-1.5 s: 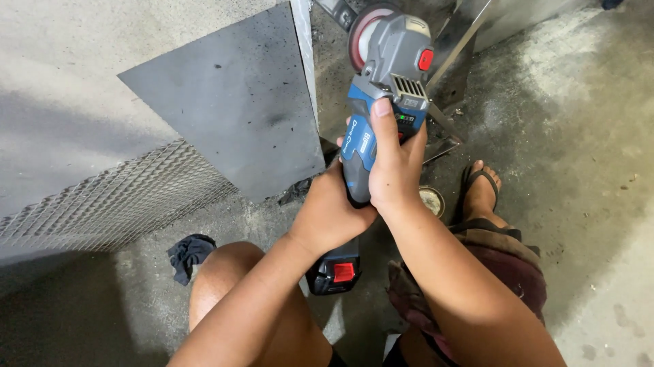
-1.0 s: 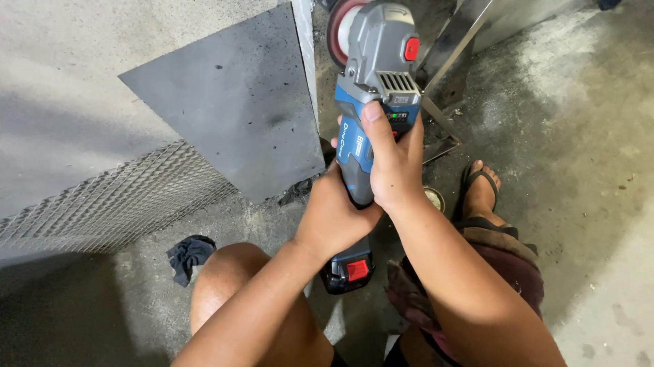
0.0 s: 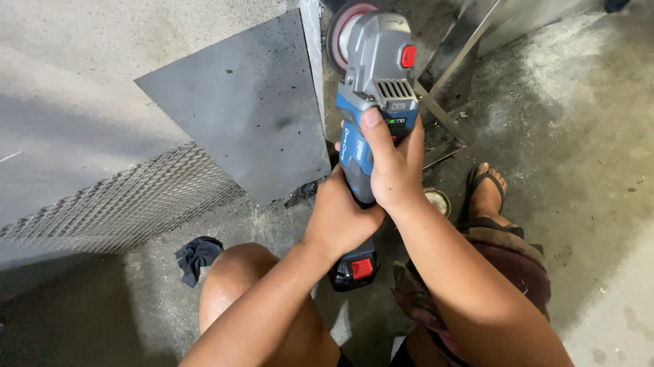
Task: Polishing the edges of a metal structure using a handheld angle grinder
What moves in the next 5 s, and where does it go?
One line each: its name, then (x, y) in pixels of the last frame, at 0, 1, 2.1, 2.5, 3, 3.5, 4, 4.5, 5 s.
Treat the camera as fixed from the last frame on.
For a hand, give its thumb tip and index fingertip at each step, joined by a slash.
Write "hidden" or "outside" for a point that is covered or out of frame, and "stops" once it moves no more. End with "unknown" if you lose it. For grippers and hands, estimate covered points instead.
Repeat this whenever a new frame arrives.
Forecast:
right hand: (365, 105)/(371, 101) (375, 105)/(379, 103) (369, 100)/(376, 91) (370, 102)/(378, 97) (390, 96)/(382, 99) (380, 102)/(376, 100) (384, 102)/(373, 101) (387, 105)/(376, 104) (381, 105)/(374, 102)

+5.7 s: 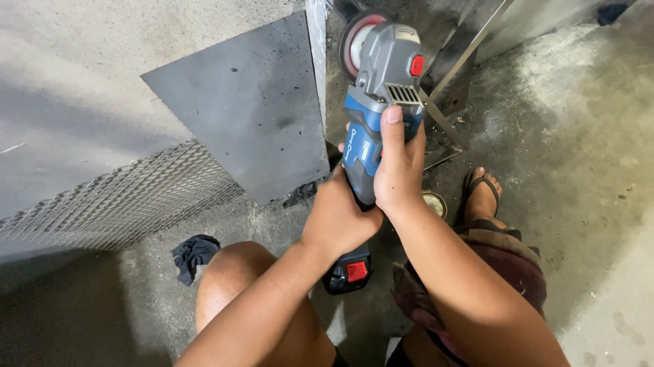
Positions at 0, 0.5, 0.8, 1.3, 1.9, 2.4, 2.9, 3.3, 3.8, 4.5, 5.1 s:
right hand: (399, 104)/(381, 108) (403, 108)/(380, 108) (391, 103)/(376, 101) (405, 100)/(384, 102) (405, 102)/(384, 104) (403, 103)/(385, 101) (392, 102)/(376, 89) (391, 104)/(376, 87) (394, 109)/(379, 90) (395, 101)/(380, 90) (398, 108)/(381, 96)

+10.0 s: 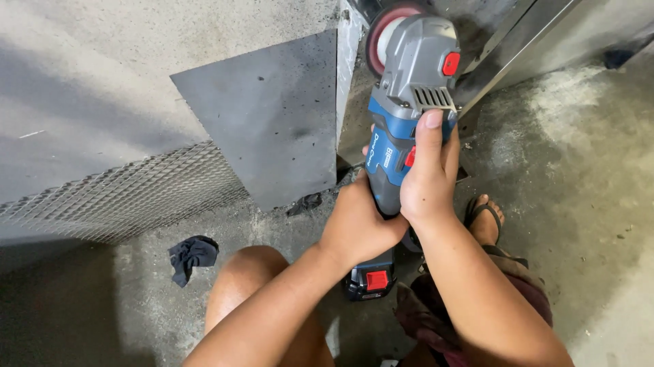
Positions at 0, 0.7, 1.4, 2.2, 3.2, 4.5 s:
blue and grey cordless angle grinder: (395, 155) (399, 146) (393, 147) (386, 143) (387, 148) (381, 151)
right hand: (435, 116)/(409, 100) (425, 105)/(422, 84) (421, 100)/(408, 80) (411, 94)/(394, 89) (420, 100)/(397, 85) (417, 103)/(386, 92)

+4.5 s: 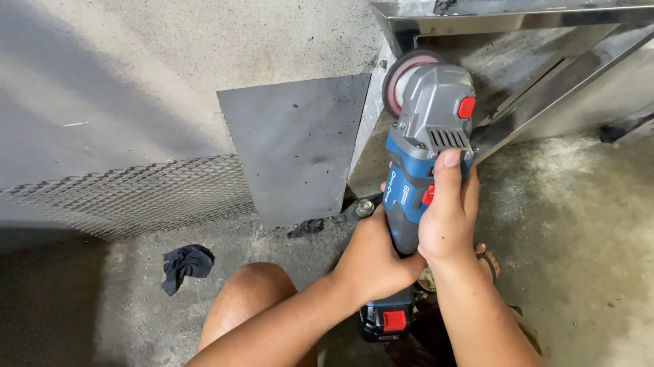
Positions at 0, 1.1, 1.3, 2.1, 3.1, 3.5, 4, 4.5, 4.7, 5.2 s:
blue and grey cordless angle grinder: (412, 192) (412, 196) (413, 198) (414, 199) (424, 200) (423, 199) (422, 199) (424, 198) stops
right hand: (455, 156)/(423, 142) (446, 165)/(428, 149) (447, 168)/(430, 152) (448, 170)/(432, 153) (451, 162)/(441, 157) (407, 176)/(433, 163) (396, 177)/(434, 166) (401, 171)/(436, 164) (403, 170)/(436, 164) (406, 165)/(440, 161)

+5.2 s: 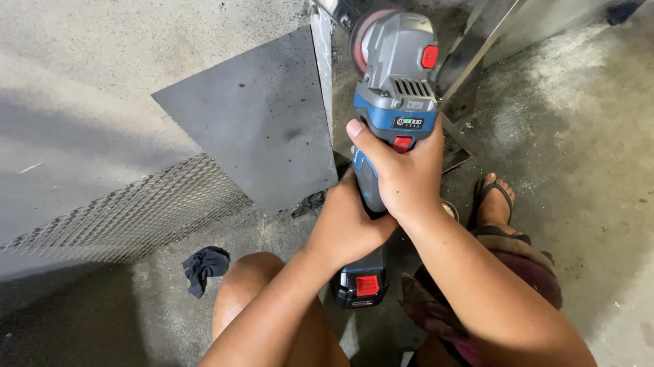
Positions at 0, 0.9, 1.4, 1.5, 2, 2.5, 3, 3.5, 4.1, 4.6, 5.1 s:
blue and grey cordless angle grinder: (383, 152) (387, 154) (378, 149) (377, 148) (380, 151) (374, 147) (361, 139) (368, 153) (368, 154) (366, 149) (361, 150)
left hand: (397, 210)/(379, 190) (390, 215)/(377, 197) (393, 205)/(375, 189) (394, 204)/(373, 188) (396, 209)/(375, 191) (393, 211)/(369, 192) (388, 198)/(364, 176) (402, 204)/(373, 183) (402, 204)/(376, 186) (400, 195)/(377, 177) (398, 194)/(376, 178)
right hand: (348, 124)/(388, 109) (358, 126)/(394, 111) (338, 122)/(376, 100) (336, 121)/(375, 97) (342, 120)/(377, 106) (329, 121)/(371, 101) (325, 110)/(365, 97) (325, 123)/(370, 103) (328, 122)/(370, 106) (320, 118)/(360, 99) (315, 136)/(355, 92)

